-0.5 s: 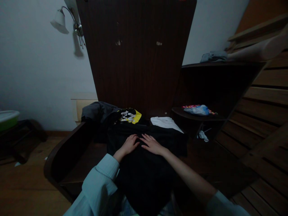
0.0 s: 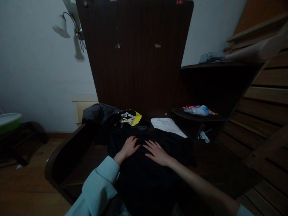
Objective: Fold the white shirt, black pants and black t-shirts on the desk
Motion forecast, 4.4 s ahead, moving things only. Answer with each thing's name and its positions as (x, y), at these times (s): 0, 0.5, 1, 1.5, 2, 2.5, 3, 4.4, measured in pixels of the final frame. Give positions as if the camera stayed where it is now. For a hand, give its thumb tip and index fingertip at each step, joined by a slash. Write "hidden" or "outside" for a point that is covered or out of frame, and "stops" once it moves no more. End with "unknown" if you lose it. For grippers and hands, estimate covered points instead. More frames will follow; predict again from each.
black t-shirt: (148, 168) (150, 167) (148, 167) (148, 167) (148, 167) (147, 167) (147, 168) (145, 160)
left hand: (140, 145)/(139, 140) (143, 150)/(142, 143) (129, 146)/(131, 141) (116, 141)/(115, 142) unknown
right hand: (145, 155)/(143, 146) (150, 142)/(152, 142) (145, 140)/(143, 136) (145, 141)/(143, 136) unknown

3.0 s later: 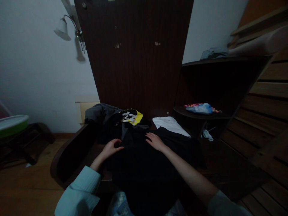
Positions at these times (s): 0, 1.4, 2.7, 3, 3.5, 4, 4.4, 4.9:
black t-shirt: (149, 167) (147, 159) (148, 160) (148, 160) (150, 160) (151, 162) (150, 162) (149, 164)
left hand: (124, 147)/(122, 143) (122, 133)/(128, 128) (124, 155)/(123, 158) (116, 151)/(113, 154) (112, 159)/(111, 157) (127, 169)/(130, 158) (124, 149)/(127, 144) (125, 141)/(126, 140)
right hand: (146, 140)/(145, 136) (154, 119)/(153, 119) (171, 149)/(174, 152) (180, 146)/(181, 148) (194, 144)/(194, 144) (192, 156)/(190, 151) (151, 142)/(149, 139) (139, 135)/(137, 134)

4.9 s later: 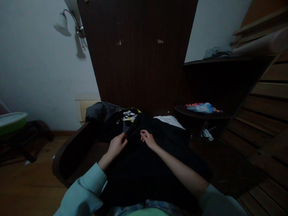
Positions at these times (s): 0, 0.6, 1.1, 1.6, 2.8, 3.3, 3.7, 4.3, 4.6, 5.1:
left hand: (126, 140)/(127, 139) (133, 138)/(134, 143) (128, 134)/(127, 133) (126, 136)/(126, 135) (120, 142)/(121, 143) (125, 146)/(123, 144) (123, 146)/(120, 146) (118, 146)/(124, 139) (120, 144)/(125, 140) (121, 140)/(123, 139)
right hand: (140, 134)/(138, 133) (140, 134)/(138, 134) (138, 139)/(138, 140) (149, 131)/(148, 133) (147, 140)/(143, 136) (141, 128)/(140, 126) (137, 127)/(136, 126) (128, 127)/(126, 120) (132, 143)/(129, 138) (130, 146)/(128, 141)

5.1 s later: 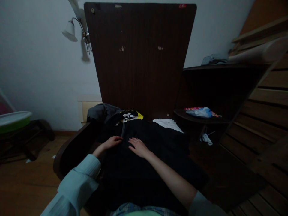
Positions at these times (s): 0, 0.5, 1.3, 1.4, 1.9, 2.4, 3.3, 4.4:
left hand: (121, 142)/(123, 140) (124, 134)/(124, 136) (124, 135)/(120, 129) (124, 137)/(121, 128) (124, 137)/(125, 131) (124, 137)/(125, 132) (124, 137)/(125, 132) (155, 130)/(156, 128)
right hand: (129, 148)/(127, 142) (129, 147)/(128, 142) (131, 147)/(129, 142) (134, 146)/(132, 141) (190, 134)/(193, 142) (182, 135)/(185, 138) (184, 120)/(184, 120) (181, 151)/(177, 146)

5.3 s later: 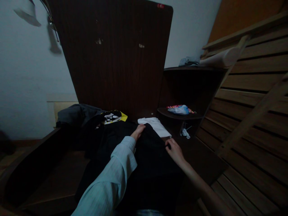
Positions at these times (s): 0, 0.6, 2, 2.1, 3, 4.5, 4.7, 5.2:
black t-shirt: (137, 168) (136, 168) (132, 165) (132, 166) (132, 166) (133, 170) stops
left hand: (147, 124)/(147, 124) (145, 133)/(148, 127) (112, 139)/(115, 134) (112, 139)/(115, 134) (106, 140)/(102, 141) (114, 141)/(119, 137) (115, 145)/(118, 144) (101, 173)/(104, 167)
right hand: (168, 147)/(165, 147) (157, 153)/(156, 156) (140, 135)/(144, 130) (141, 135)/(145, 129) (142, 134)/(143, 130) (115, 143)/(116, 146) (119, 142)/(120, 148) (120, 140)/(121, 147)

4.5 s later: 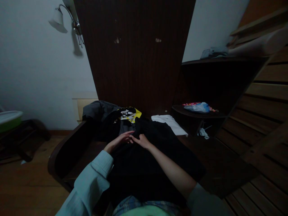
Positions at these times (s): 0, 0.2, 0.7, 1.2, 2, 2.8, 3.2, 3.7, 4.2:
black t-shirt: (148, 163) (149, 163) (149, 163) (155, 164) (156, 163) (158, 160) stops
left hand: (131, 135)/(135, 132) (132, 139)/(134, 138) (121, 162)/(123, 158) (142, 165)/(146, 158) (137, 174)/(139, 172) (150, 158)/(149, 148) (149, 158)/(149, 149) (150, 157)/(148, 148) (146, 148)/(145, 147)
right hand: (132, 137)/(132, 140) (135, 137)/(135, 142) (135, 134)/(136, 141) (142, 128)/(138, 130) (142, 128)/(140, 128) (138, 125)/(137, 126) (137, 122)/(137, 122) (138, 131)/(137, 126) (139, 135)/(137, 133)

